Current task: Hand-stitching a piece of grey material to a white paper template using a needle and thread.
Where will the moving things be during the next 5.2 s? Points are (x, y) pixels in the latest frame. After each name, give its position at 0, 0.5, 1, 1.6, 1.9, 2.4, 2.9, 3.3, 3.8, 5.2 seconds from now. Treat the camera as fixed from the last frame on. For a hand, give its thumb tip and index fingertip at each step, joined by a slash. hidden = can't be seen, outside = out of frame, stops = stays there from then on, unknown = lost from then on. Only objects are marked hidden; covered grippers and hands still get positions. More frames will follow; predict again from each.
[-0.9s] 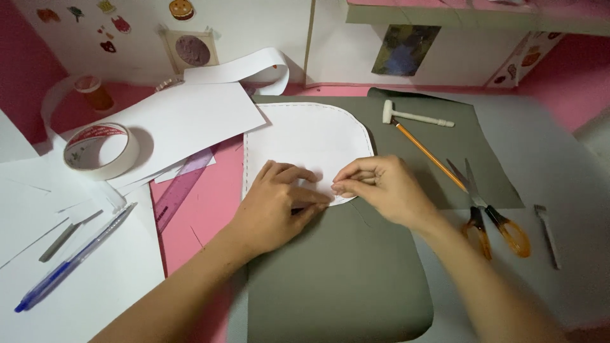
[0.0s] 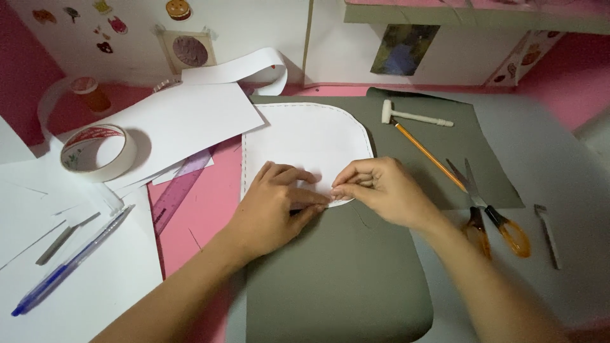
sewing needle with thread: (332, 195) (330, 195) (331, 193) (331, 192) (330, 191) (326, 187) (346, 166) (323, 178) stops
left hand: (321, 208)/(325, 203) (320, 209)/(325, 200) (320, 209)/(324, 199) (320, 208)/(322, 199) (308, 212)/(313, 208) (316, 198)/(316, 194) (315, 196)/(316, 197) (315, 185)/(314, 194) (313, 187)/(315, 195) (313, 189)/(313, 182)
right hand: (340, 189)/(333, 186) (340, 192)/(332, 193) (343, 189)/(333, 189) (341, 191)/(332, 190) (339, 188)/(331, 184) (335, 192)/(325, 184) (357, 150)/(355, 144) (337, 173)/(331, 168) (338, 174)/(330, 172) (333, 175)/(328, 172)

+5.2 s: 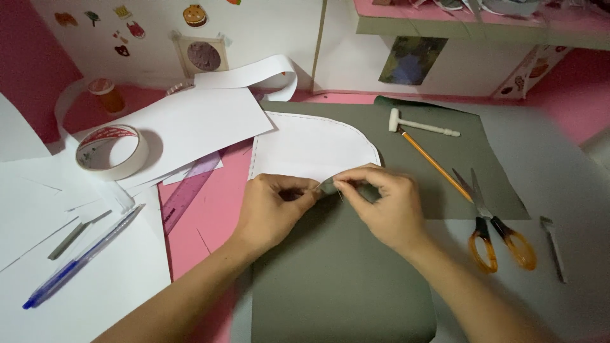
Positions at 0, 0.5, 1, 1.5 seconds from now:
right hand: (340, 181)/(335, 178) (341, 196)/(337, 194) (337, 198)/(326, 199) (334, 194)/(323, 197)

